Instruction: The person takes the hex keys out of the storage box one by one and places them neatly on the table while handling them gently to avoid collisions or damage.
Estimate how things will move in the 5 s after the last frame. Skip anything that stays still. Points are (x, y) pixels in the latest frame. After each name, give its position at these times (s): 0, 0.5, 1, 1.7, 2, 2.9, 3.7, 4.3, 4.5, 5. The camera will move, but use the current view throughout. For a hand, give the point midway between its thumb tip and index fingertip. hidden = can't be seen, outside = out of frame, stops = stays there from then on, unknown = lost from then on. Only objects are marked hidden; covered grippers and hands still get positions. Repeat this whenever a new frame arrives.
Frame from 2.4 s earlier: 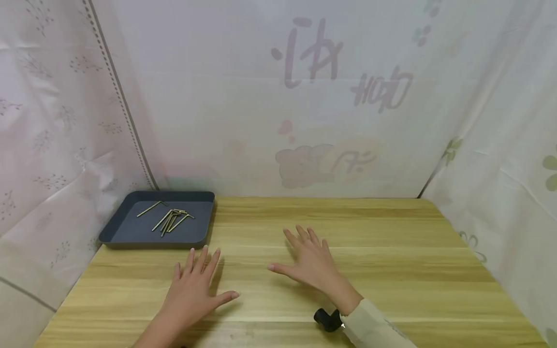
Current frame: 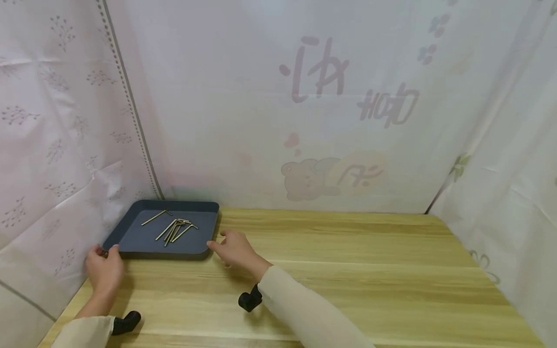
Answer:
dark blue-gray tray: (164, 230) (163, 230) (166, 233) (178, 241) (186, 244) (210, 247) (239, 253) (252, 257) stops
left hand: (114, 245) (110, 244) (114, 247) (129, 255) (138, 258) (166, 251) (193, 255) (208, 258) (209, 255) (212, 243)
right hand: (224, 237) (220, 238) (221, 247) (235, 258) (243, 262) (266, 271) (295, 279) (308, 276) stops

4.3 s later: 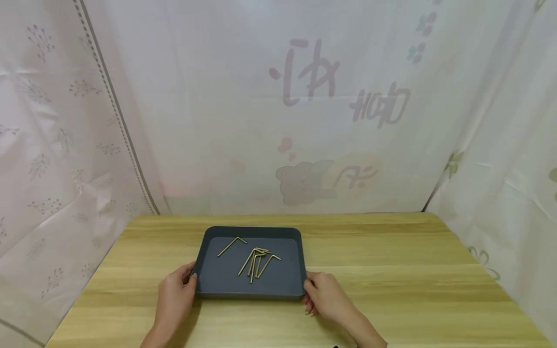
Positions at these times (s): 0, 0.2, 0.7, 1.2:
left hand: (205, 266) (206, 264) (209, 251) (210, 252)
right hand: (308, 279) (309, 279) (310, 278) (311, 267)

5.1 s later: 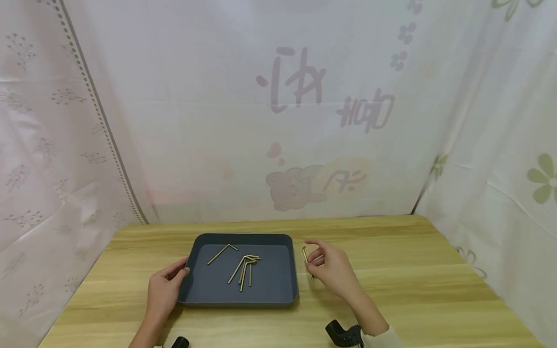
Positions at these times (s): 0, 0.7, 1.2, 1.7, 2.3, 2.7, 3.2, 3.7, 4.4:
brass L-shaped hex key: (307, 261) (335, 265) (339, 271) (342, 273) (343, 265) (344, 266) (345, 269) stops
right hand: (314, 255) (339, 259) (345, 264) (349, 264) (354, 265) (349, 259) (306, 256) (269, 267) (261, 266)

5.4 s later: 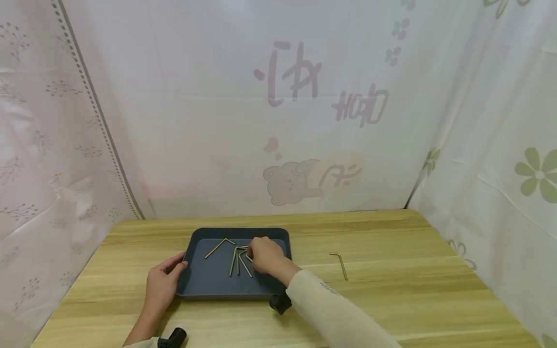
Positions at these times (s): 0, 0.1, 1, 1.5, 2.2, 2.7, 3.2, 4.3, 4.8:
brass L-shaped hex key: (250, 257) (251, 259) (277, 258) (309, 252) (340, 252) (349, 257) (345, 258) stops
right hand: (265, 263) (264, 262) (284, 254) (315, 246) (346, 248) (355, 248) (355, 253) (350, 255) (350, 255)

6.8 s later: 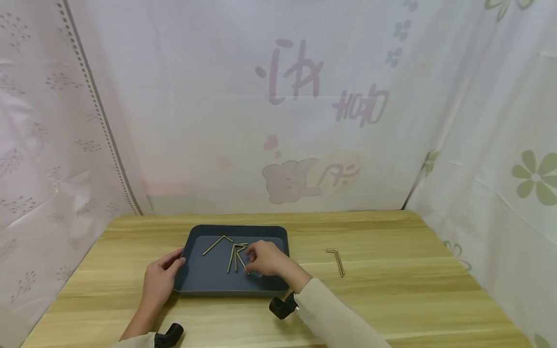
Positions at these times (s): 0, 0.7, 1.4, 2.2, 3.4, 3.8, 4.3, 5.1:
brass L-shaped hex key: (241, 260) (239, 258) (234, 255) (250, 254) (328, 241) (343, 243) (346, 250) (343, 255)
right hand: (254, 263) (249, 257) (248, 260) (260, 252) (334, 235) (350, 237) (354, 245) (353, 251)

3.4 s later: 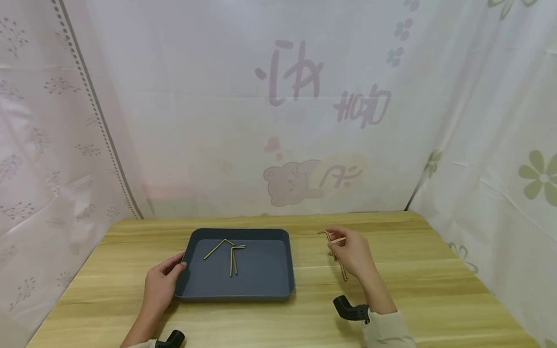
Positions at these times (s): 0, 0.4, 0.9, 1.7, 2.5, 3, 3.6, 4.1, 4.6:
brass L-shaped hex key: (331, 244) (346, 246) (349, 253) (346, 258) (342, 255) (343, 257) stops
right hand: (337, 237) (353, 239) (357, 248) (356, 253) (351, 258) (343, 252) (289, 249) (262, 252) (241, 256)

